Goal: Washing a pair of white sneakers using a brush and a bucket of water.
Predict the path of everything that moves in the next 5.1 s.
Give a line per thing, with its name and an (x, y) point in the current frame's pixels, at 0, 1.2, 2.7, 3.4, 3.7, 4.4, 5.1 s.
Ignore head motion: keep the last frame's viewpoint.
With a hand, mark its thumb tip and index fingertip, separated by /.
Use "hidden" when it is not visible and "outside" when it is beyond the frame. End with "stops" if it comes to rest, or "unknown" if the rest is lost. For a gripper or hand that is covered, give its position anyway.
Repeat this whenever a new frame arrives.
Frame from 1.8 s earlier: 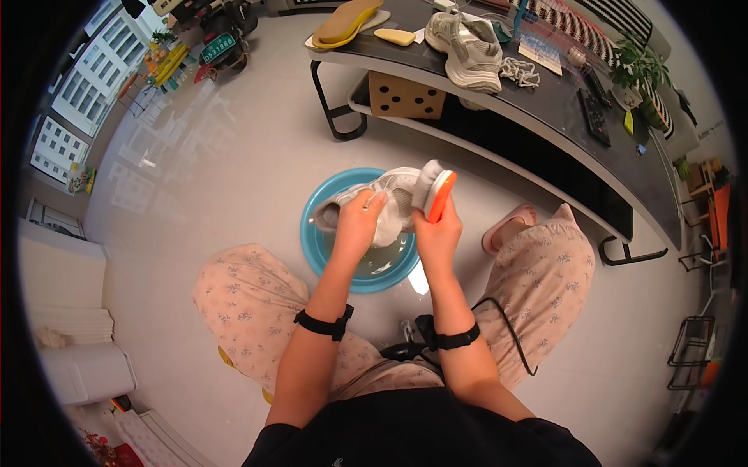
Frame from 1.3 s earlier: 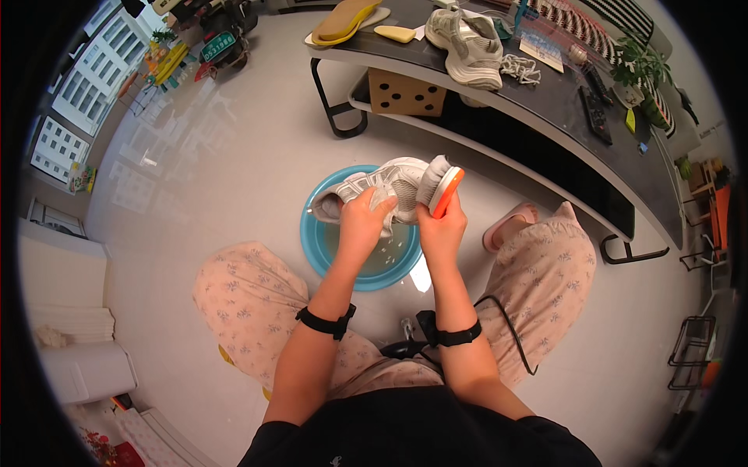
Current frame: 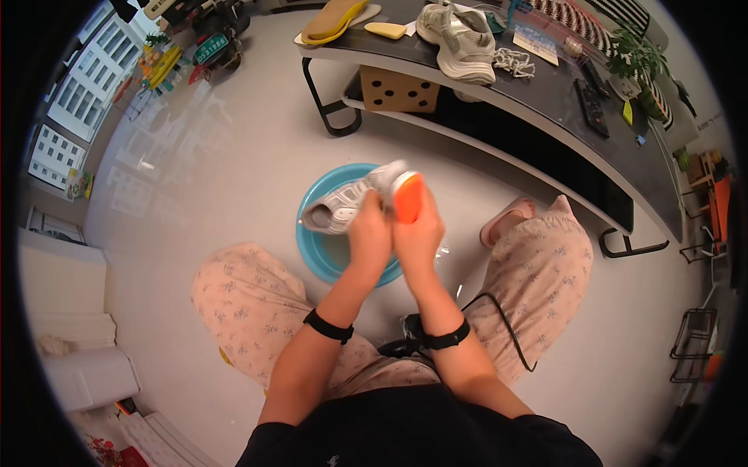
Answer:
white sneaker: (356, 201) (361, 203) (386, 201) (396, 191) (377, 191) (367, 208) (357, 215)
orange scrub brush: (406, 198) (437, 200) (463, 191) (483, 191) (457, 186) (423, 191) (406, 195)
left hand: (387, 200)/(380, 199) (399, 200)/(396, 210) (339, 170)/(362, 188) (388, 204)/(379, 166) (346, 187)/(350, 180) (341, 176)/(356, 187) (354, 183)/(344, 191)
right hand: (397, 204)/(413, 174) (408, 208)/(428, 185) (435, 195)/(454, 175) (455, 186)/(469, 177) (425, 189)/(449, 168) (404, 202)/(422, 175) (392, 203)/(410, 177)

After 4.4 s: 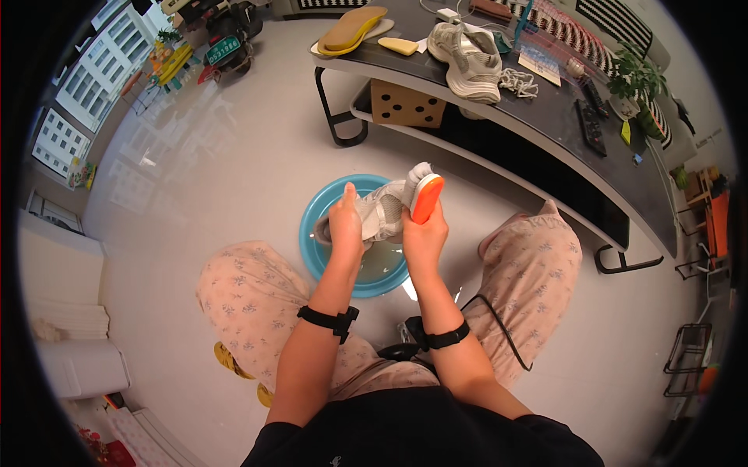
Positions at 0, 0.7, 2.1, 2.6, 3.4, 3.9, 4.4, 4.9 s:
orange scrub brush: (424, 198) (409, 202) (445, 191) (436, 194) (424, 197) (422, 197) (423, 195) (454, 190)
left hand: (348, 182)/(362, 193) (360, 189)/(350, 196) (390, 208)/(392, 212) (389, 200)/(388, 204) (363, 185)/(363, 189) (372, 194)/(373, 200) (373, 196)/(366, 194) (426, 233)/(430, 204)
right hand: (407, 208)/(424, 183) (396, 209)/(413, 185) (426, 195)/(443, 180) (419, 196)/(437, 180) (411, 204)/(429, 181) (407, 206)/(423, 185) (405, 205)/(418, 187) (434, 196)/(445, 183)

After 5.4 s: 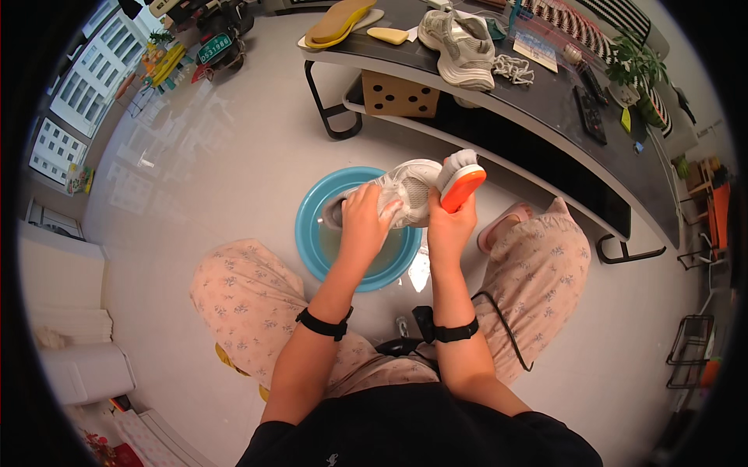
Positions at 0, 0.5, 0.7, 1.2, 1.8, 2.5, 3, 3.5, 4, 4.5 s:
white sneaker: (386, 196) (381, 192) (377, 199) (371, 204) (366, 209) (365, 206) (338, 199) (337, 202) stops
orange scrub brush: (459, 187) (459, 186) (460, 189) (453, 185) (452, 184) (452, 184) (385, 192) (388, 201) (410, 193) (394, 195)
left hand: (395, 200)/(382, 186) (391, 201)/(392, 189) (400, 202)/(401, 190) (388, 193)/(393, 189) (395, 200)/(396, 187) (384, 192)/(388, 183) (371, 200)/(378, 190) (370, 197)/(380, 185) (383, 191)/(378, 173) (375, 202)/(376, 190)
right hand: (434, 185)/(455, 169) (432, 183)/(449, 171) (429, 187)/(445, 175) (420, 185)/(437, 169) (419, 186)/(434, 163) (420, 183)/(433, 161) (377, 209)/(380, 172) (389, 209)/(390, 182) (407, 203)/(407, 172) (393, 203)/(385, 179)

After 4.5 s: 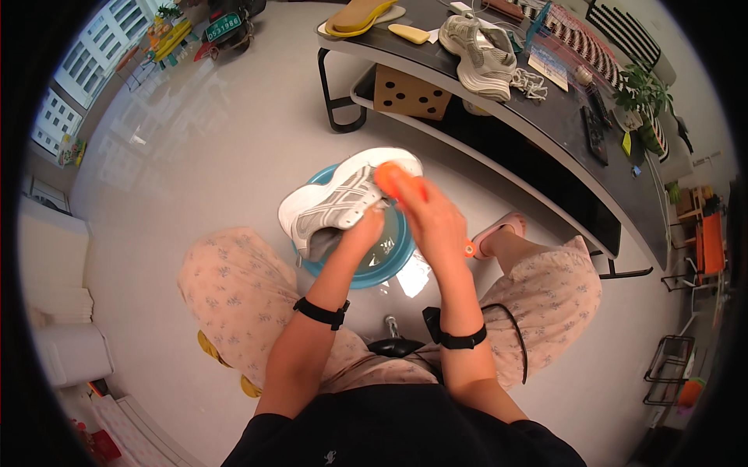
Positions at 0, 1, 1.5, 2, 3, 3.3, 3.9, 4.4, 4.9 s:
white sneaker: (344, 198) (377, 187) (372, 178) (361, 167) (357, 172) (357, 178) (357, 184) (353, 183) (362, 170)
orange scrub brush: (407, 194) (395, 200) (397, 179) (372, 192) (377, 193) (380, 199) (379, 205) (362, 192) (374, 180)
left hand: (381, 199)/(382, 187) (376, 199)/(380, 171) (369, 188)/(371, 163) (327, 155)/(354, 153) (334, 158)/(343, 157) (333, 162)/(341, 160) (352, 186)/(340, 170) (338, 166)/(352, 161) (340, 160)/(359, 152)
right hand: (404, 202)/(400, 176) (391, 208)/(388, 183) (398, 191)/(393, 161) (367, 201)/(365, 172) (369, 204)/(377, 170) (372, 210)/(381, 179) (371, 217)/(380, 185) (355, 208)/(359, 174) (373, 195)/(369, 159)

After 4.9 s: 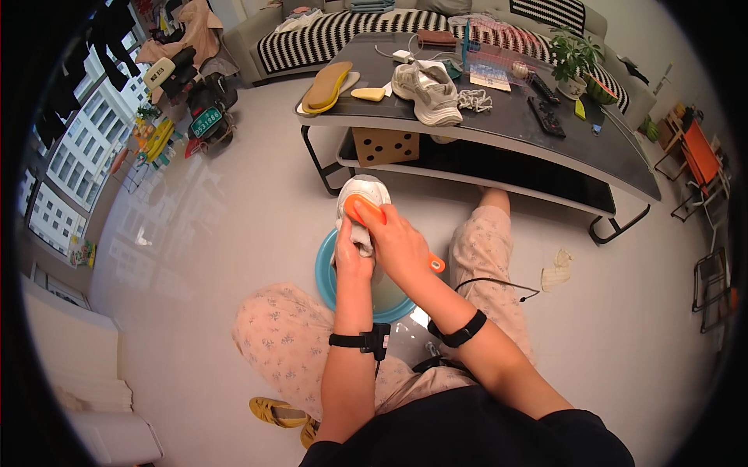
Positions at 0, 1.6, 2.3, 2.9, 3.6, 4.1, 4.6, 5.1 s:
white sneaker: (362, 217) (373, 223) (373, 217) (370, 230) (365, 233) (367, 227) (369, 234) (358, 232)
orange scrub brush: (374, 218) (383, 238) (389, 217) (392, 185) (372, 237) (379, 222) (383, 230) (390, 241)
left hand: (343, 213)/(356, 204) (346, 218)/(366, 214) (348, 214)/(367, 207) (339, 214)/(357, 204) (335, 219)/(349, 210) (339, 216)/(352, 207) (342, 225)/(355, 214) (337, 227)/(344, 214)
right hand: (377, 231)/(365, 203) (390, 248)/(375, 225) (392, 230)/(387, 205) (396, 193)/(386, 169) (378, 250)/(375, 219) (387, 232)/(375, 208) (394, 244)/(381, 221) (394, 251)/(389, 224)

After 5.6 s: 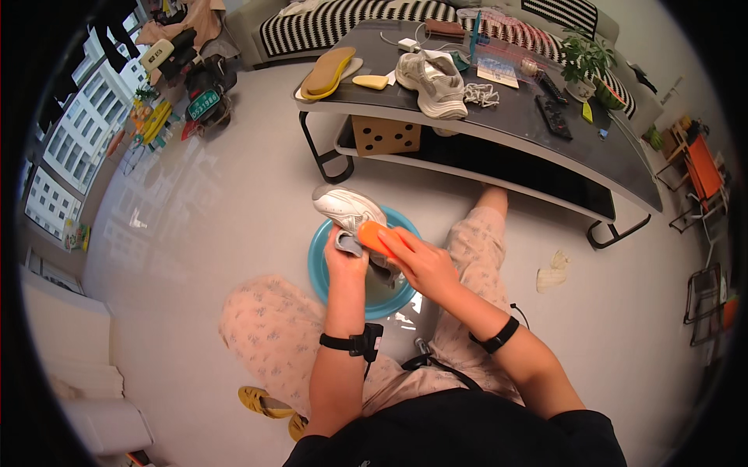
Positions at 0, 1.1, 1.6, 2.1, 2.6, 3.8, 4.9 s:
white sneaker: (355, 223) (334, 220) (343, 228) (368, 223) (377, 233) (386, 239) (387, 236)
orange scrub brush: (383, 242) (388, 223) (412, 213) (390, 242) (423, 201) (467, 227) (456, 218)
left hand: (335, 220)/(343, 206) (375, 232)/(370, 210) (384, 229)/(383, 211) (372, 214)/(377, 208) (375, 211)/(379, 211) (417, 229)/(416, 219) (394, 213)/(402, 214)
right hand: (390, 256)/(383, 229) (400, 236)/(394, 209) (411, 231)/(406, 204) (400, 254)/(394, 226) (396, 224)/(414, 181) (445, 236)/(454, 228) (425, 230)/(441, 211)

